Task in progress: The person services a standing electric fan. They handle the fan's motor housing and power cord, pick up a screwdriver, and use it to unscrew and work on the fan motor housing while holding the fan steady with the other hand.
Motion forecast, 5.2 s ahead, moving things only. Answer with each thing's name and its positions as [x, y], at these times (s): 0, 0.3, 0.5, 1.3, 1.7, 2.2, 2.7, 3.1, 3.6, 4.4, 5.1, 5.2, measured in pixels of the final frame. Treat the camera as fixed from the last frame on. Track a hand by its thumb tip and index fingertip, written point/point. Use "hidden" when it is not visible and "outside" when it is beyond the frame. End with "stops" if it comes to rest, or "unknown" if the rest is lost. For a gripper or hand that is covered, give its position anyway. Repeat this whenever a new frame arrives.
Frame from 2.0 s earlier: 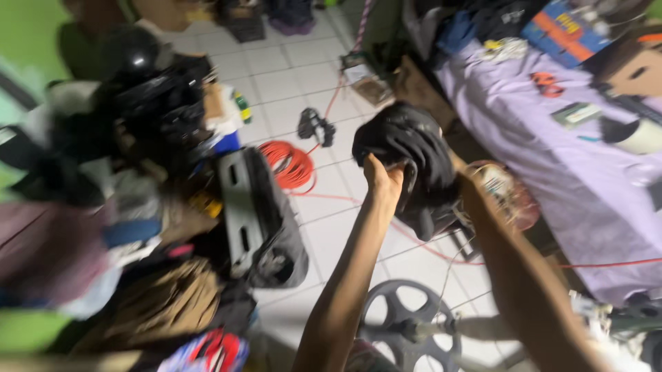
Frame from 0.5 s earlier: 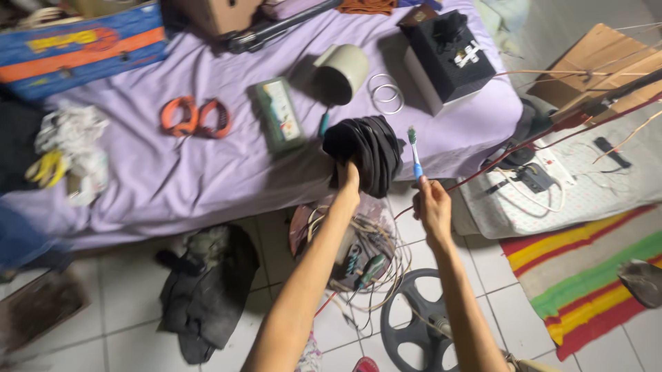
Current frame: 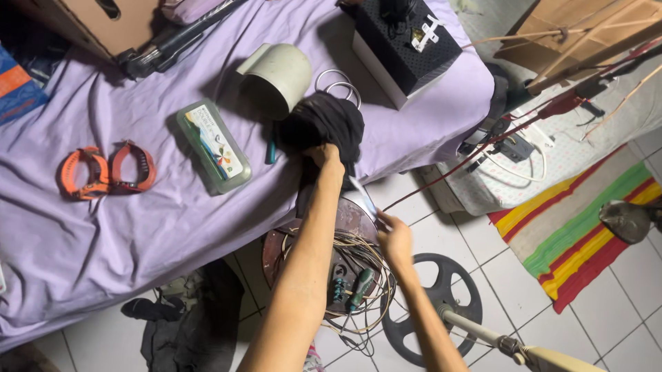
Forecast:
black cloth: [323, 129] [325, 130] [323, 149] stops
blue and white toothbrush: [367, 202] [402, 194] [402, 233] outside outside outside outside outside outside outside outside outside
left hand: [320, 132]/[297, 146] [316, 132]/[294, 147] [337, 172]/[328, 172] [457, 340]/[455, 334] [540, 358]/[533, 325] [572, 356]/[548, 335] [572, 333]/[560, 316] [564, 330]/[554, 310] [566, 334]/[555, 316] [564, 338]/[548, 323] [505, 336]/[487, 293] [493, 334]/[477, 304]
right hand: [383, 233]/[380, 209] [401, 221]/[405, 207] [399, 252]/[399, 239] outside outside outside outside outside outside outside outside outside

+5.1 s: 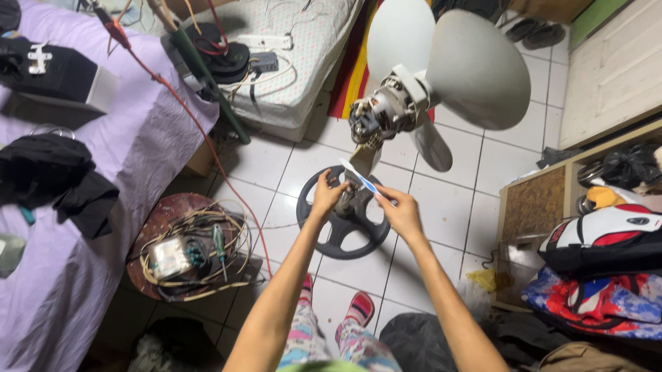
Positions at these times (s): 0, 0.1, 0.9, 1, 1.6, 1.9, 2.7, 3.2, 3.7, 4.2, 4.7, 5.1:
blue and white toothbrush: [365, 183] [378, 196] [398, 228] [392, 232] [324, 192] [282, 185] [38, 278] outside outside stops
beige plastic fan motor cover: hidden hidden hidden hidden hidden outside outside outside outside outside [2, 157] [30, 194]
left hand: [352, 179]/[328, 164] [343, 186]/[331, 176] [338, 201]/[342, 201] [344, 206]/[347, 206] [317, 201]/[325, 199] [274, 214]/[281, 211] [131, 251]/[131, 247] [101, 282]/[99, 277] [155, 253]/[156, 245] [61, 158]/[85, 163] [30, 146]/[51, 146] [57, 189]/[77, 184]
right hand: [376, 195]/[375, 183] [387, 209]/[387, 199] [401, 236]/[399, 236] [398, 240]/[396, 240] [352, 207]/[350, 210] [314, 195]/[313, 199] [144, 259]/[148, 254] [79, 258]/[84, 250] [176, 236]/[181, 234] [183, 211]/[186, 211] [151, 200]/[157, 202] [147, 209]/[180, 191]

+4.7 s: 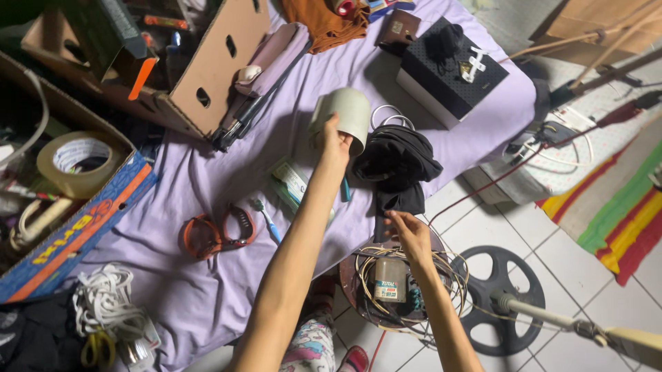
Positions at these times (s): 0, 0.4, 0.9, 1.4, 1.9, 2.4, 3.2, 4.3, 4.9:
black cloth: [399, 163] [399, 163] [416, 166] [405, 158] [407, 156] [426, 176] [418, 171] [396, 182] [396, 182]
beige plastic fan motor cover: [341, 120] [351, 173] [357, 175] [345, 155] [347, 143] [379, 163] [372, 145] [369, 134] [515, 278]
left hand: [334, 103]/[337, 106] [331, 156]/[340, 156] [323, 161]/[340, 155] [342, 152]/[359, 160] [340, 129]/[324, 135] [361, 138]/[365, 142] [350, 118]/[357, 128] [333, 124]/[362, 127] [459, 212]/[459, 217]
right hand: [393, 214]/[387, 214] [370, 211]/[404, 211] [414, 203]/[424, 204] [354, 190]/[354, 178] [340, 164]/[341, 160] [366, 158]/[362, 150] [369, 132]/[362, 118] [449, 125]/[422, 121] [535, 291]/[553, 265]

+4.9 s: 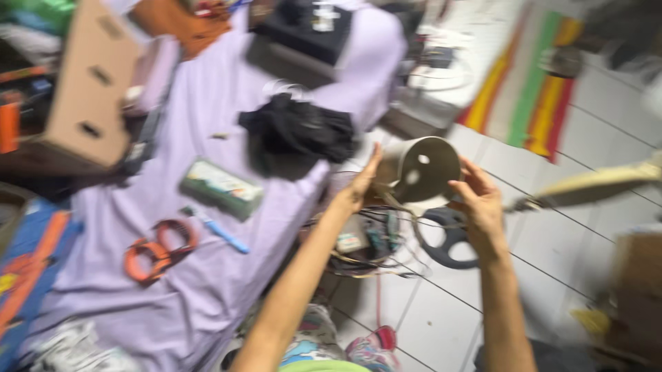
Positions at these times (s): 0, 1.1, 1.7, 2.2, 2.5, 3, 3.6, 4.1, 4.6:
beige plastic fan motor cover: [419, 172] outside outside outside outside outside outside outside outside
left hand: [374, 145]/[384, 153] [586, 242]/[552, 170] [630, 198]/[591, 132] [616, 192]/[607, 129] [606, 187]/[599, 127] [604, 187]/[615, 125] [620, 161]/[582, 123] [580, 126]/[571, 146] [537, 133]/[525, 145]
right hand: [453, 182]/[460, 155] [628, 240]/[615, 221] [651, 240]/[642, 231] outside outside outside [660, 175]/outside [638, 174]/[606, 167] [606, 195]/[604, 190]

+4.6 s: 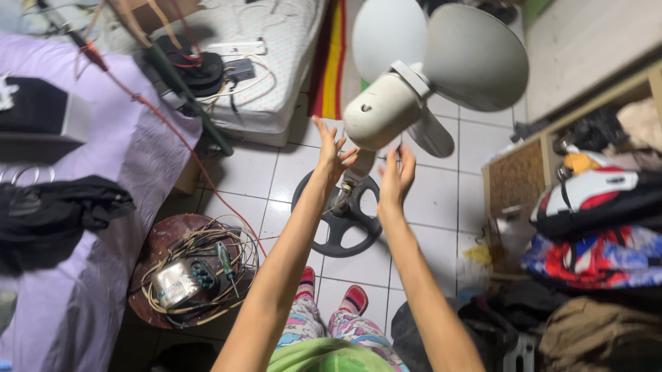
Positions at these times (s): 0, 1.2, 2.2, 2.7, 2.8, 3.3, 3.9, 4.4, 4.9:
small beige fan knob: hidden outside outside [118, 235] [166, 233] [410, 244] [537, 147] [528, 40] [408, 36]
left hand: [313, 118]/[333, 126] [155, 297]/[151, 294] [44, 250]/[30, 247] [150, 220]/[167, 207] [186, 218]/[199, 208] [404, 233]/[402, 216] [520, 158]/[516, 149] [516, 55]/[505, 54] [403, 50]/[395, 51]
right hand: [393, 152]/[399, 145] [185, 251]/[180, 251] [58, 234]/[55, 223] [154, 235]/[165, 192] [195, 235]/[206, 197] [405, 239]/[407, 223] [514, 175]/[513, 163] [506, 73]/[500, 69] [403, 65]/[397, 63]

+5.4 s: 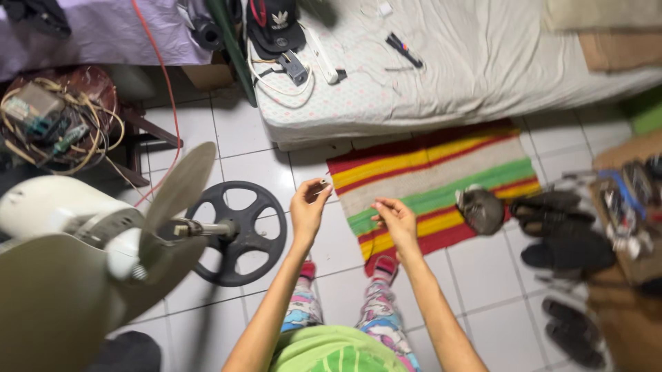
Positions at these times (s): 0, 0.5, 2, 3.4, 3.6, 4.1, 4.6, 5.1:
small beige fan knob: [325, 186] [340, 218] [385, 293] [255, 271] [207, 283] [68, 301] [50, 174] [60, 129]
left hand: [329, 187]/[324, 181] [346, 221]/[338, 217] [392, 292]/[382, 291] [264, 287]/[247, 270] [210, 305]/[198, 282] [61, 317]/[55, 299] [57, 186]/[54, 171] [50, 141]/[63, 126]
right hand: [380, 204]/[377, 200] [378, 213]/[372, 212] [411, 272]/[402, 271] [267, 273]/[255, 259] [223, 285]/[210, 268] [80, 301]/[71, 288] [56, 192]/[59, 174] [59, 142]/[72, 135]

